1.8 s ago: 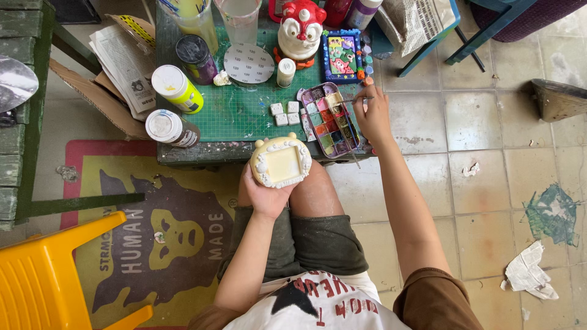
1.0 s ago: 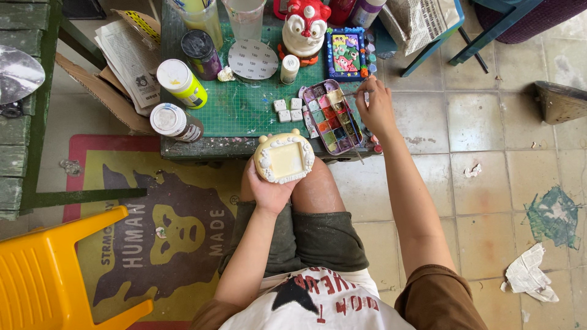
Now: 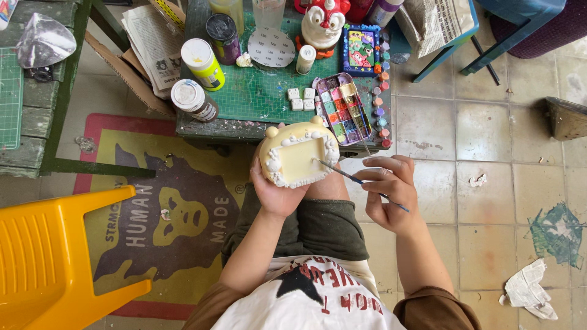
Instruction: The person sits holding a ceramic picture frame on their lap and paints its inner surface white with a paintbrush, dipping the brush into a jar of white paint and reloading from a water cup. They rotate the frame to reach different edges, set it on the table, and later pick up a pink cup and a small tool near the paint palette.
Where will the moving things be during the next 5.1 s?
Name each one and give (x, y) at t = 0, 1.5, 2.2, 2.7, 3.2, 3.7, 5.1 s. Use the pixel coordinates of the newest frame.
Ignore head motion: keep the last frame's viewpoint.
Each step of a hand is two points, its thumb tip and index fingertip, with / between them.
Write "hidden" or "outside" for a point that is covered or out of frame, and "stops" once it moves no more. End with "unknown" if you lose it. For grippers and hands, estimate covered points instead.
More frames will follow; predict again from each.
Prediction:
thin blue-handled paintbrush: (361, 184) (367, 186) (370, 188) (372, 185) (367, 190) (362, 190) (360, 197)
right hand: (370, 184)/(368, 187) (374, 187)/(373, 192) (377, 184)/(376, 192) (379, 184)/(376, 191) (375, 189)/(374, 194) (374, 191)/(373, 196) (371, 195)/(364, 200)

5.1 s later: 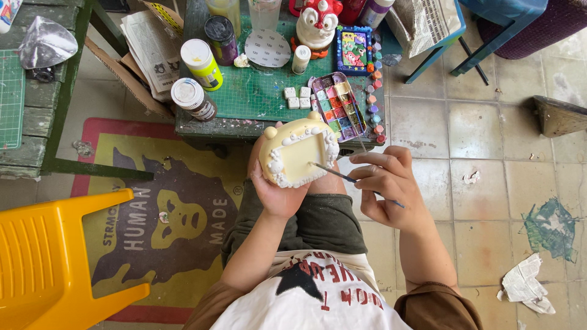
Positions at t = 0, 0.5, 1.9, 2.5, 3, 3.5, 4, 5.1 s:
cream-yellow picture frame with ears and white trim: (298, 152) (298, 152) (285, 143) (289, 142) (293, 148) stops
thin blue-handled paintbrush: (357, 183) (356, 180) (358, 88) (368, 85) (354, 169) (348, 175) (352, 172) (345, 174)
left hand: (254, 156)/(280, 124) (255, 159)/(279, 125) (255, 143)/(272, 122) (256, 143)/(275, 120) (252, 155)/(276, 124) (251, 154)/(273, 124) (251, 157)/(272, 124) (252, 160)/(275, 126)
right hand: (367, 182)/(361, 186) (367, 178)/(362, 181) (361, 86)/(362, 85) (376, 87)/(375, 85) (362, 170)/(359, 170) (358, 174)/(353, 174) (359, 170)/(355, 172) (350, 176)/(347, 173)

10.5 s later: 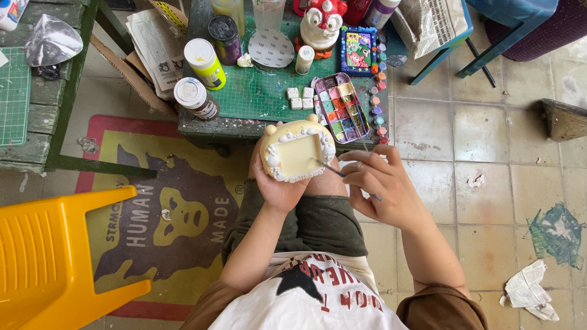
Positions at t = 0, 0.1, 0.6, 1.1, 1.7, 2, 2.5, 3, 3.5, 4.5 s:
cream-yellow picture frame with ears and white trim: (297, 151) (297, 151) (299, 150) (299, 150) (299, 150) (299, 150) (299, 147) (290, 144) stops
thin blue-handled paintbrush: (347, 179) (341, 182) (335, 185) (334, 182) (326, 186) (344, 176) (405, 164) (404, 139) (333, 162) (369, 96)
left hand: (256, 152)/(283, 125) (256, 149)/(282, 124) (259, 149)/(283, 123) (260, 149)/(285, 123) (260, 150)/(284, 125) (258, 150)/(285, 125) (265, 144)/(287, 123) (258, 141)/(280, 122) (258, 146)/(277, 125) (256, 146)/(273, 124)
right hand: (354, 181)/(349, 182) (352, 182)/(348, 181) (342, 188)/(338, 186) (338, 186)/(334, 185) (336, 189)/(333, 189) (349, 181)/(348, 179) (418, 166)/(414, 162) (414, 146)/(413, 144) (340, 165)/(340, 163) (371, 100)/(371, 97)

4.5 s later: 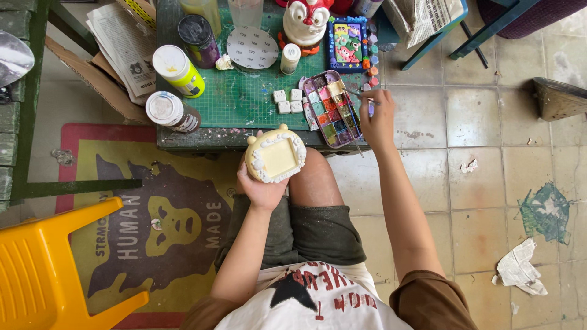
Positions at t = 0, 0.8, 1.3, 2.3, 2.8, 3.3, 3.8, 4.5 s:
cream-yellow picture frame with ears and white trim: (275, 156) (272, 158) (294, 196) (298, 213) (297, 212) (297, 211) (299, 229) (297, 227)
thin blue-handled paintbrush: (361, 96) (367, 92) (406, 237) (368, 268) (366, 268) (380, 255) stops
left hand: (243, 159)/(261, 133) (235, 163)/(259, 130) (251, 211)/(277, 155) (258, 199)/(301, 159) (260, 195)/(305, 160) (260, 190)/(307, 160) (260, 272)/(270, 216) (258, 273)/(263, 211)
right hand: (364, 100)/(363, 96) (373, 94)/(371, 90) (426, 242)/(422, 238) (379, 264)/(375, 269) (377, 265)/(373, 270) (388, 251)/(386, 256) (392, 247)/(388, 251) (389, 241)/(384, 253)

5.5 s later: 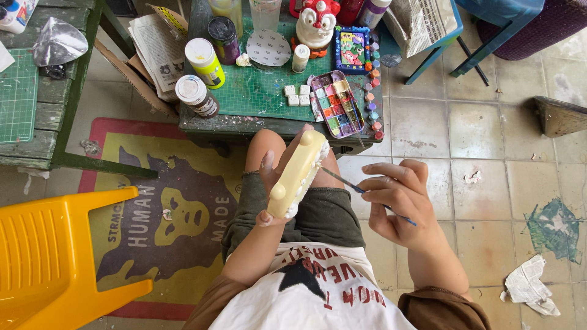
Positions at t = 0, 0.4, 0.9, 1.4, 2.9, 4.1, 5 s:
cream-yellow picture frame with ears and white trim: (298, 173) (297, 166) (294, 152) (297, 154) (295, 153) (300, 154) (269, 142)
thin blue-handled paintbrush: (366, 194) (363, 198) (346, 187) (343, 184) (336, 182) (399, 165) (403, 149)
left hand: (261, 213)/(268, 153) (261, 203)/(268, 138) (264, 166)/(268, 122) (272, 166)/(271, 125) (275, 170)/(269, 131) (253, 151)/(287, 118) (232, 143)/(258, 117)
right hand: (379, 193)/(371, 195) (376, 195)/(366, 199) (346, 206)/(345, 191) (345, 200)/(344, 188) (343, 190)/(336, 183) (422, 165)/(418, 164) (418, 170)/(417, 164)

